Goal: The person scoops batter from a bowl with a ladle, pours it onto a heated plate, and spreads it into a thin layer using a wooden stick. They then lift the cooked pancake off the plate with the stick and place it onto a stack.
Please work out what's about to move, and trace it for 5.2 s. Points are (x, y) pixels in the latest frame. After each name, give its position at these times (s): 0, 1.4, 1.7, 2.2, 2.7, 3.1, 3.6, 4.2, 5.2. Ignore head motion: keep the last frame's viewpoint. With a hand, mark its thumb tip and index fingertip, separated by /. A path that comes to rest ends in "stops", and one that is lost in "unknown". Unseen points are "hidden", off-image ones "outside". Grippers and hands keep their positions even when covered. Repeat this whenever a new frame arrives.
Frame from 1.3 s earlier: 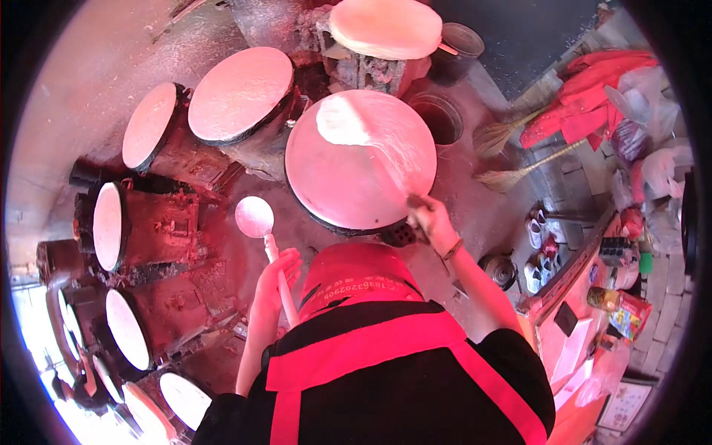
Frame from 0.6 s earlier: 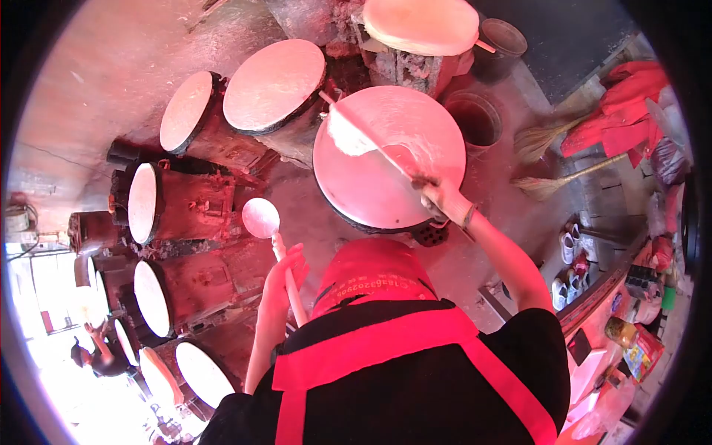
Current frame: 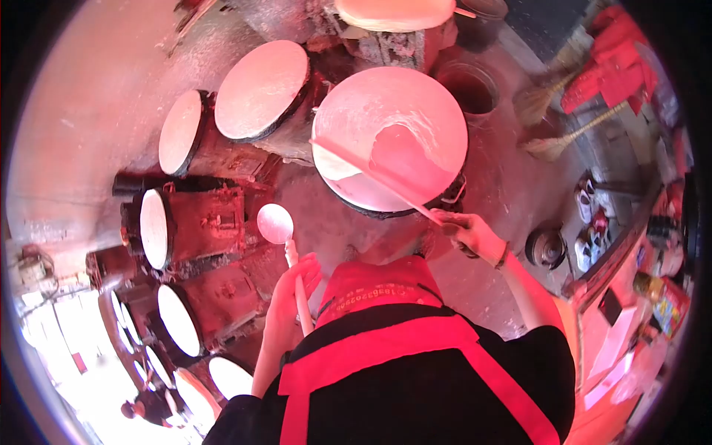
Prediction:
ladle with pale handle: (290, 249) (230, 249) (248, 249) (284, 249) (277, 247) (287, 246) (290, 236) (319, 189) (206, 291)
flat wooden spreading stick: (384, 182) (345, 201) (346, 206) (394, 205) (410, 202) (406, 210) (384, 201) (358, 221) (246, 161)
left hand: (307, 265)/(310, 257) (237, 266)/(244, 256) (256, 268)/(259, 251) (295, 272)/(295, 253) (292, 271)/(294, 270) (292, 264)/(290, 264) (293, 250)/(292, 250) (325, 196)/(327, 201) (210, 293)/(212, 296)
right hand: (447, 226)/(437, 215) (336, 214)/(347, 202) (344, 238)/(353, 225) (403, 256)/(404, 239) (408, 234)/(415, 217) (395, 236)/(403, 223) (384, 235)/(391, 221) (357, 253)/(362, 236) (279, 226)/(279, 211)

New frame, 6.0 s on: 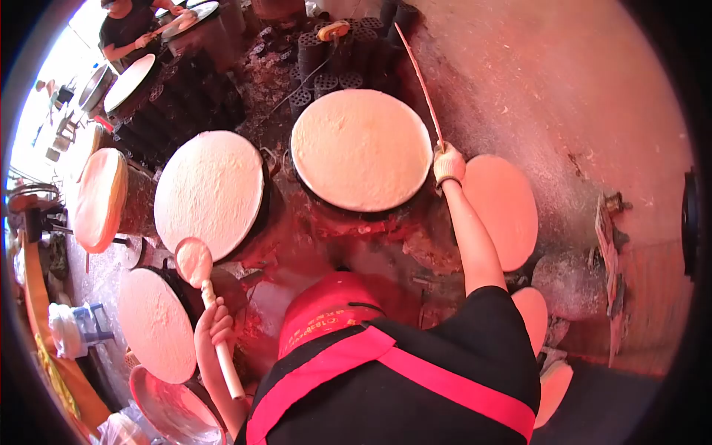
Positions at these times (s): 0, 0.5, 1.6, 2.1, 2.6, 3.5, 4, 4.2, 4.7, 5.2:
ladle with pale handle: (208, 293) (176, 270) (136, 398) (175, 433) (211, 434) (189, 421) (189, 413) (173, 440) hidden outside
flat wooden spreading stick: (425, 95) (344, 54) (90, 242) (90, 298) (149, 406) (170, 413) (178, 414) (173, 424) outside (207, 411)
thin round pancake: (362, 150) (346, 139) (92, 200) stops
left hand: (209, 305)/(215, 299) (175, 286)/(182, 275) (141, 403)/(138, 396) (178, 437)/(176, 430) (210, 433)/(211, 432) (190, 422)/(193, 423) (191, 410)/(194, 414) (173, 437)/(177, 441) unknown
right hand: (439, 145)/(441, 145) (400, 109)/(404, 107) (88, 212)/(87, 211) (97, 264)/(87, 261) (139, 403)/(145, 397) (166, 417)/(171, 406) (178, 409)/(174, 405) (180, 409)/(168, 412) outside (266, 402)/(250, 406)

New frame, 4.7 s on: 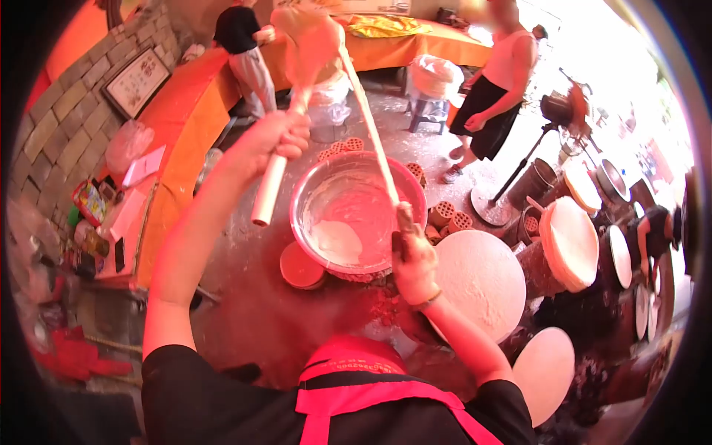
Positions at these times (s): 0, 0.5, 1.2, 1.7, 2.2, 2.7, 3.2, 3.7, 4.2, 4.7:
ladle with pale handle: (299, 100) (371, 207) hidden outside outside outside outside outside outside outside
flat wooden spreading stick: (376, 145) (397, 329) outside outside outside outside outside outside outside outside
left hand: (308, 117)/(302, 118) (373, 223)/(364, 226) outside outside outside outside outside outside outside outside
right hand: (400, 241)/(402, 206) (385, 402)/(389, 387) outside outside outside outside outside outside outside outside

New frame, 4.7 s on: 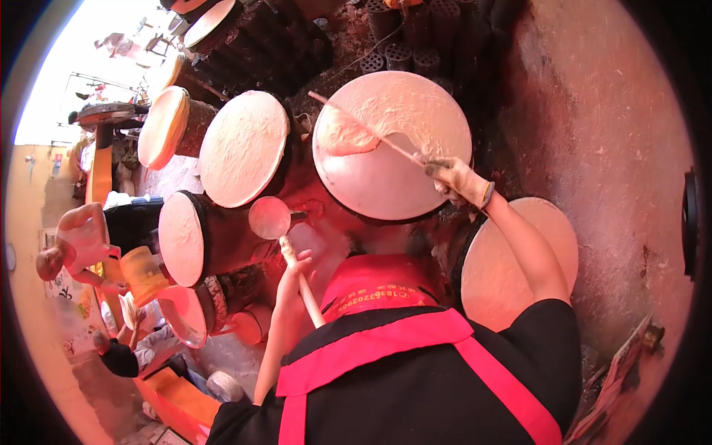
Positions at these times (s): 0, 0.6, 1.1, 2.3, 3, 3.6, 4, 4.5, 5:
ladle with pale handle: (285, 245) (269, 228) (217, 256) (278, 258) (289, 256) (307, 262) (334, 202) (273, 243) (197, 270)
flat wooden spreading stick: (384, 141) (382, 220) (305, 158) (388, 222) (395, 210) (418, 200) (398, 228) (387, 227) (271, 201)
left hand: (308, 262)/(308, 253) (279, 251)/(285, 242) (228, 275)/(231, 266) (292, 282)/(296, 270) (293, 272)/(296, 270) (308, 277)/(313, 279) (343, 217)/(341, 217) (273, 248)/(269, 252) (201, 277)/(201, 279)
right hand: (428, 169)/(420, 163) (417, 293)/(418, 274) (297, 172)/(301, 166) (400, 266)/(403, 247) (388, 233)/(398, 215) (417, 217)/(421, 207) (390, 262)/(398, 247) (381, 257)/(394, 242) (290, 267)/(296, 245)

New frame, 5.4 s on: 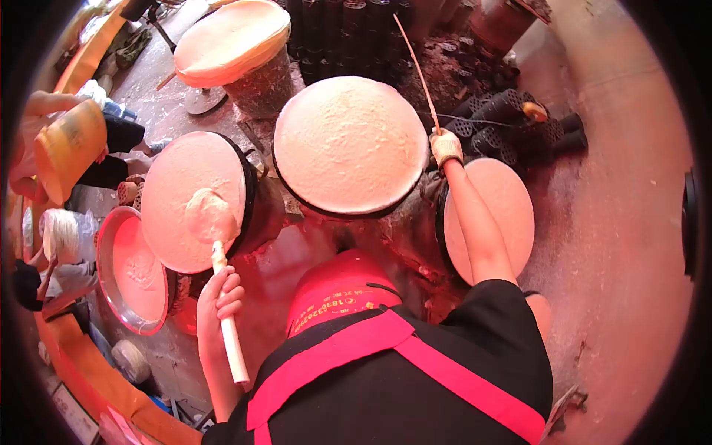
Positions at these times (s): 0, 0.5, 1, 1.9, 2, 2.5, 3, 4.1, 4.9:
ladle with pale handle: (219, 258) (201, 218) (141, 189) (152, 148) (197, 131) (382, 130) (351, 114) (243, 264) (288, 277)
flat wooden spreading stick: (425, 89) (419, 36) outside (286, 68) (358, 88) (427, 189) (418, 180) (352, 159) (401, 124)
thin round pancake: (350, 145) (348, 131) outside (231, 41) stops
left hand: (220, 271)/(226, 270) (198, 232)/(206, 230) (144, 199)/(146, 202) (154, 173)/(162, 164) (196, 160)/(205, 153) (380, 146)/(379, 141) (335, 138)/(332, 131) (261, 264)/(262, 267) (309, 269)/(306, 261)
right hand: (435, 131)/(435, 134) (415, 87)/(418, 96) outside (298, 94)/(295, 77) (369, 140)/(364, 132) (423, 234)/(425, 219) (409, 203)/(414, 191) (360, 175)/(355, 172) (419, 141)/(411, 138)

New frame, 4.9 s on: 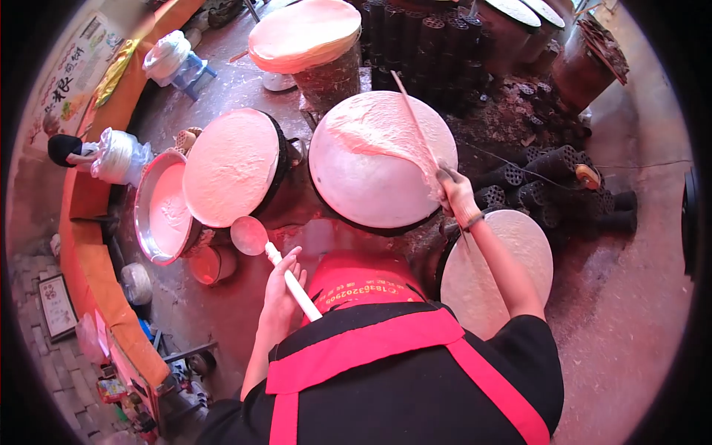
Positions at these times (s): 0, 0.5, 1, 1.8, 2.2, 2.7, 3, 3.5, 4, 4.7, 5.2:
ladle with pale handle: (274, 256) (272, 276) (257, 232) (185, 248) (196, 245) (214, 248) (238, 249) (283, 252) (256, 240) (282, 226) (340, 204)
flat wooden spreading stick: (428, 150) (392, 155) (384, 186) (295, 174) (308, 207) (302, 224) (371, 239) (417, 221) (386, 207) (375, 223) (350, 241)
left hand: (293, 256)/(296, 249) (293, 279)/(296, 271) (273, 247)/(280, 239) (192, 264)/(198, 255) (203, 264)/(210, 255) (222, 270)/(230, 260) (248, 275)/(256, 265) (292, 280)/(299, 269) (269, 262)/(270, 261) (285, 243)/(286, 242) (350, 209)/(349, 211)
right hand: (440, 171)/(437, 167) (421, 174)/(413, 174) (402, 231)/(402, 219) (290, 184)/(285, 185) (297, 221)/(309, 215) (298, 240)/(309, 229) (368, 259)/(367, 252) (420, 240)/(421, 228) (372, 233)/(383, 222) (371, 256)/(380, 244) (348, 262)/(351, 250)

